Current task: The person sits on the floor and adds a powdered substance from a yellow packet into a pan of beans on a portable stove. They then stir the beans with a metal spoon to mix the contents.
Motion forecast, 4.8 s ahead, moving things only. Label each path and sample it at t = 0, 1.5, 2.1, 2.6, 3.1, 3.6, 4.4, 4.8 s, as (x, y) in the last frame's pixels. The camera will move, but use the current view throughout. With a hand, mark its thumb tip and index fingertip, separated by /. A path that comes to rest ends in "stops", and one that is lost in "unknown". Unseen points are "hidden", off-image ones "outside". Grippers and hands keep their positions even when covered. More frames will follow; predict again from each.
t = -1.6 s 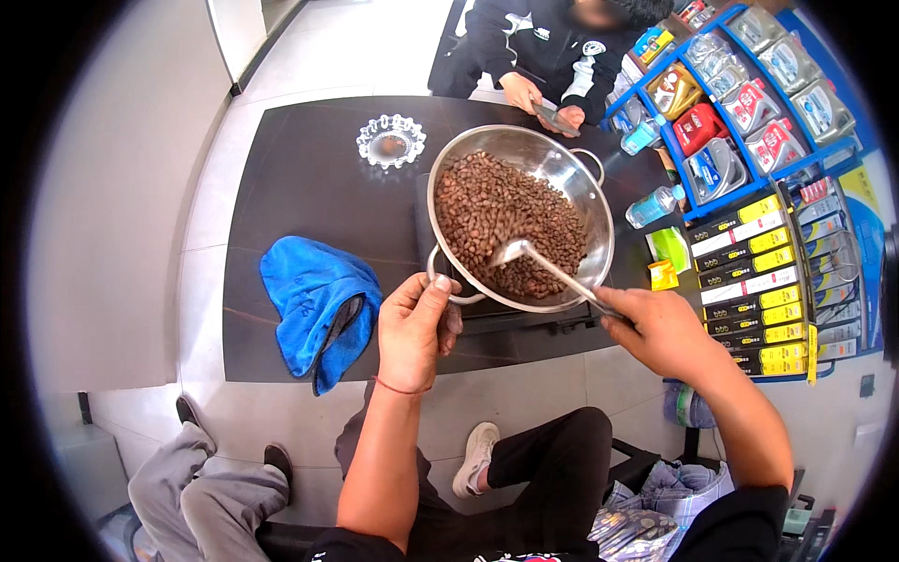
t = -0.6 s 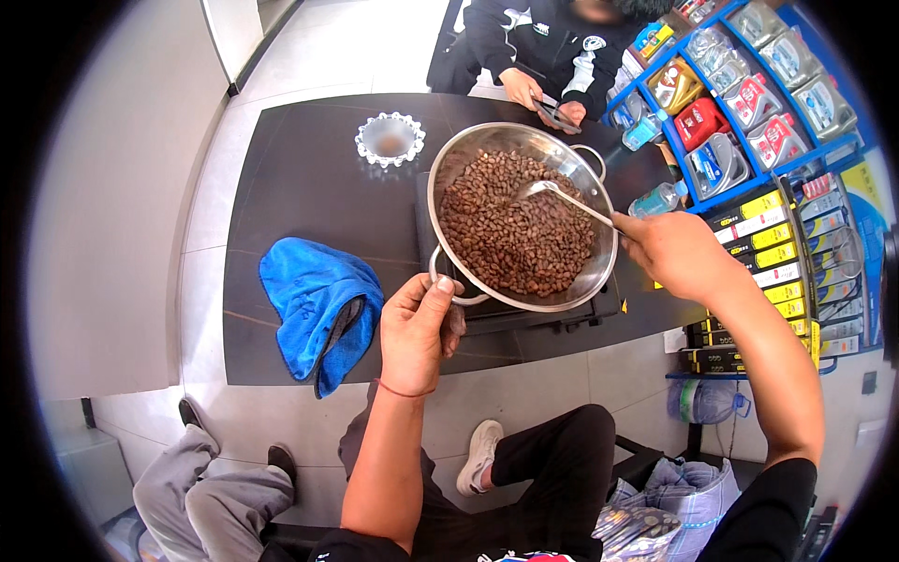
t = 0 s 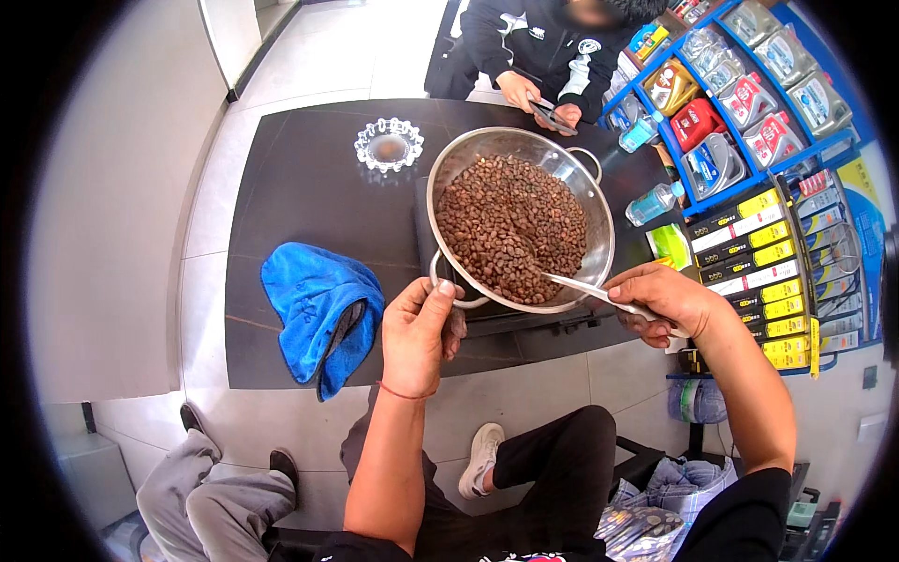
metal ladle: (583, 287) (528, 206) (554, 265) (561, 190) (614, 261) (559, 213) (622, 268) (586, 282)
right hand: (617, 292)/(607, 309) (572, 250)/(567, 229) (630, 288)/(604, 258) (614, 221)/(601, 196) (664, 304)/(657, 283) (592, 261)/(588, 239) (650, 282)/(651, 302) (615, 280)/(599, 303)

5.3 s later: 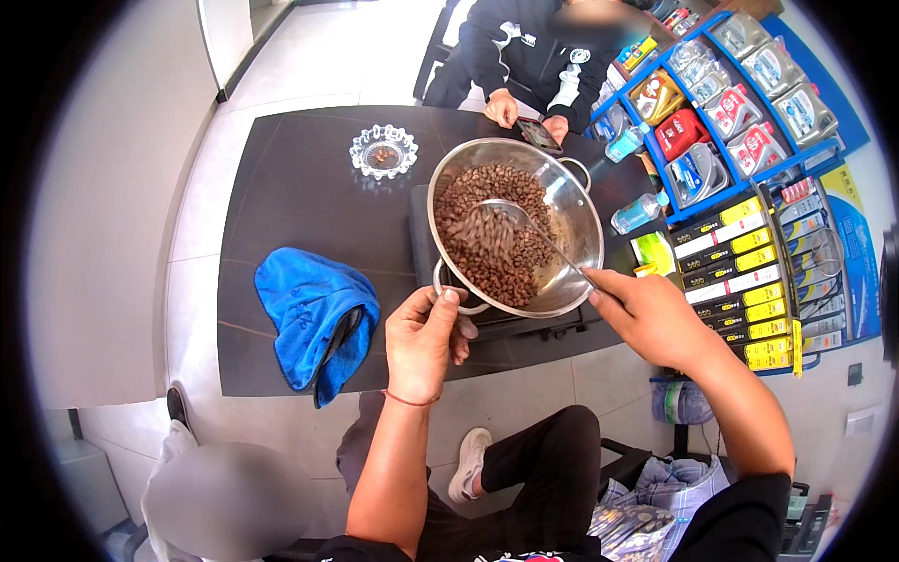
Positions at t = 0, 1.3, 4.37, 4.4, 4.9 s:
metal ladle: (553, 247) (579, 198) (519, 249) (520, 255) (533, 187)
right hand: (598, 301)/(591, 276) (595, 237)/(591, 214) (576, 295)/(563, 261) (582, 298)/(567, 263) (583, 221)/(576, 200)

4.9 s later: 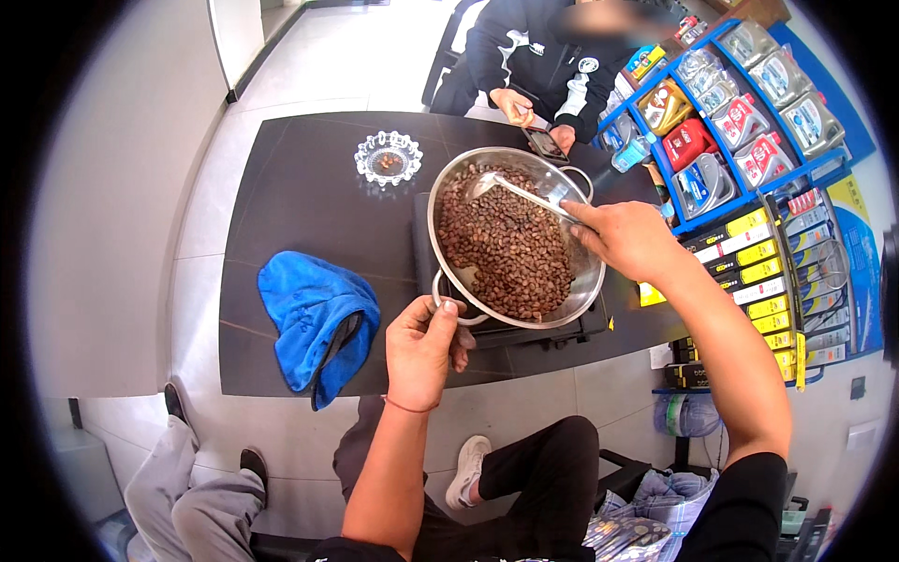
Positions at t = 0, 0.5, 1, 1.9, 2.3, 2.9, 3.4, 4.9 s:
metal ladle: (534, 198) (584, 262) (594, 251) (529, 237) (556, 308) (551, 215) (610, 286) (579, 265)
right hand: (583, 234)/(577, 211) (626, 294)/(618, 297) (628, 290)/(627, 285) (572, 282)/(569, 254) (615, 346)/(605, 311) (592, 254)/(589, 232) (634, 297)/(626, 306) (609, 313)/(612, 280)

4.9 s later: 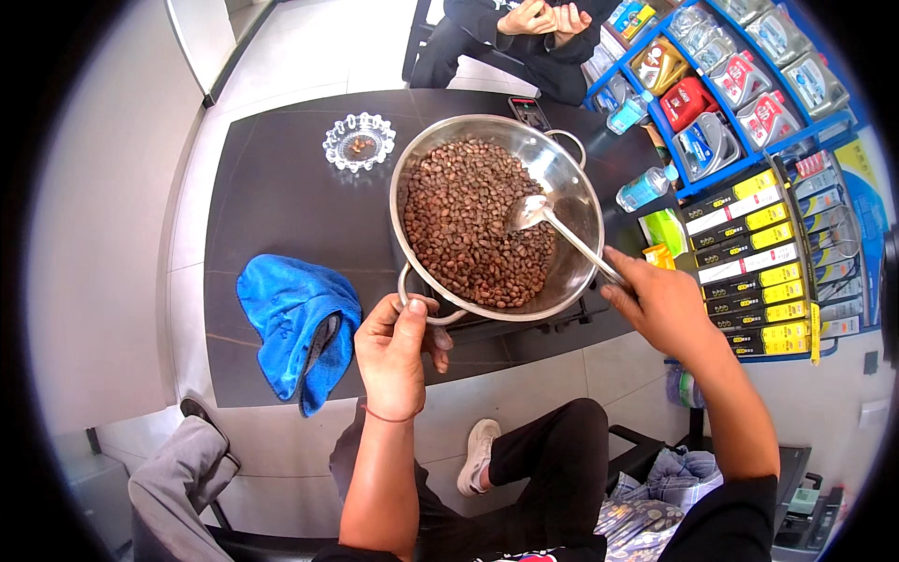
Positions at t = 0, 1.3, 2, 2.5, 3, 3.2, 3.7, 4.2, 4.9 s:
metal ladle: (576, 242) (583, 260) stops
left hand: (417, 300)/(432, 308) (418, 299)/(433, 311) (422, 297)/(439, 309) (420, 296)/(438, 307) (422, 295)/(440, 307) (425, 292)/(442, 305) (413, 296)/(439, 311) (405, 309)/(435, 320) (419, 312)/(446, 324)
right hand: (613, 294)/(615, 256) outside (500, 419)/(490, 381) (498, 424)/(494, 404) (491, 430)/(489, 410) (498, 433)/(497, 412) (479, 419)/(476, 402) (438, 442)/(435, 428) (447, 449)/(440, 431)

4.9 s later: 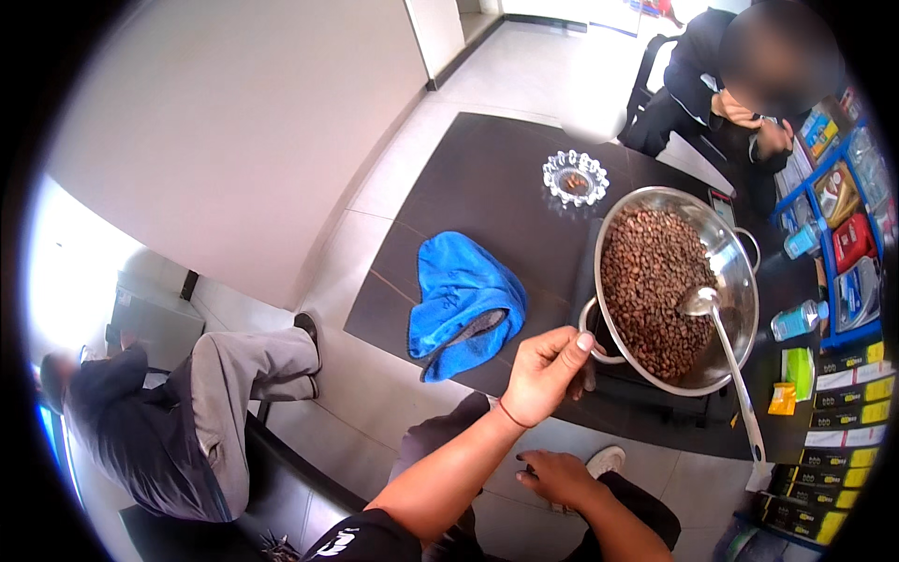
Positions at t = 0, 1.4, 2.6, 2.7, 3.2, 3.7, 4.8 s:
left hand: (587, 334)/(599, 359) (525, 309)/(542, 290) (534, 305)/(543, 290) (544, 305)/(553, 290) (527, 302)/(539, 285) (512, 297)/(526, 283) (523, 292)/(538, 281)
right hand: (521, 477)/(524, 459) (525, 477)/(529, 459) (573, 502)/(555, 473) outside/(516, 534) unknown

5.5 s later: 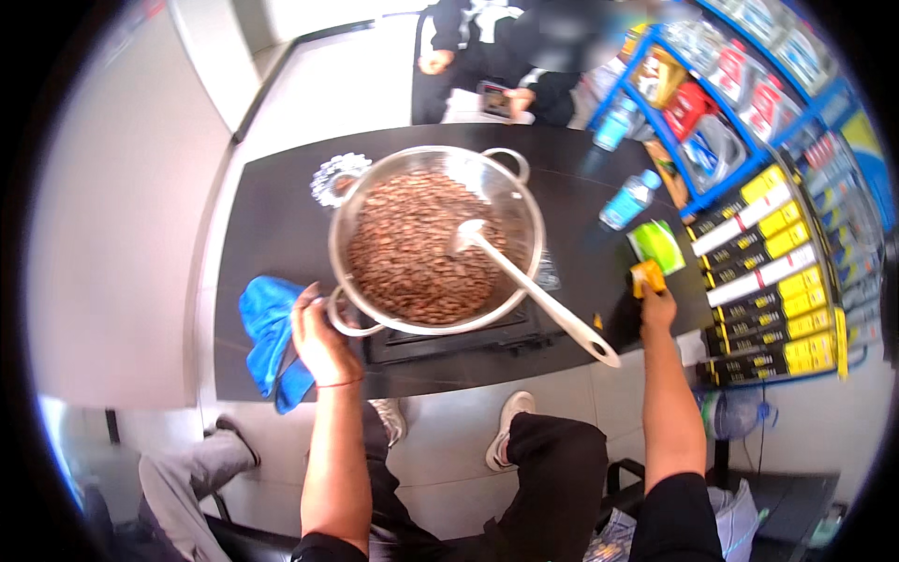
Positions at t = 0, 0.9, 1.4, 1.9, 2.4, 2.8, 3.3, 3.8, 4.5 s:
yellow seasoning packet: (648, 277) (408, 239) (392, 237) (443, 164) (421, 235) (446, 171) (460, 263) (495, 167) (463, 167)
right hand: (641, 280)/(644, 282) (416, 245)/(423, 229) (398, 247)/(411, 238) (443, 169)/(453, 159) (419, 235)/(432, 220) (441, 174)/(459, 163) (471, 268)/(480, 251) (491, 169)/(507, 159) (452, 171)/(468, 156)

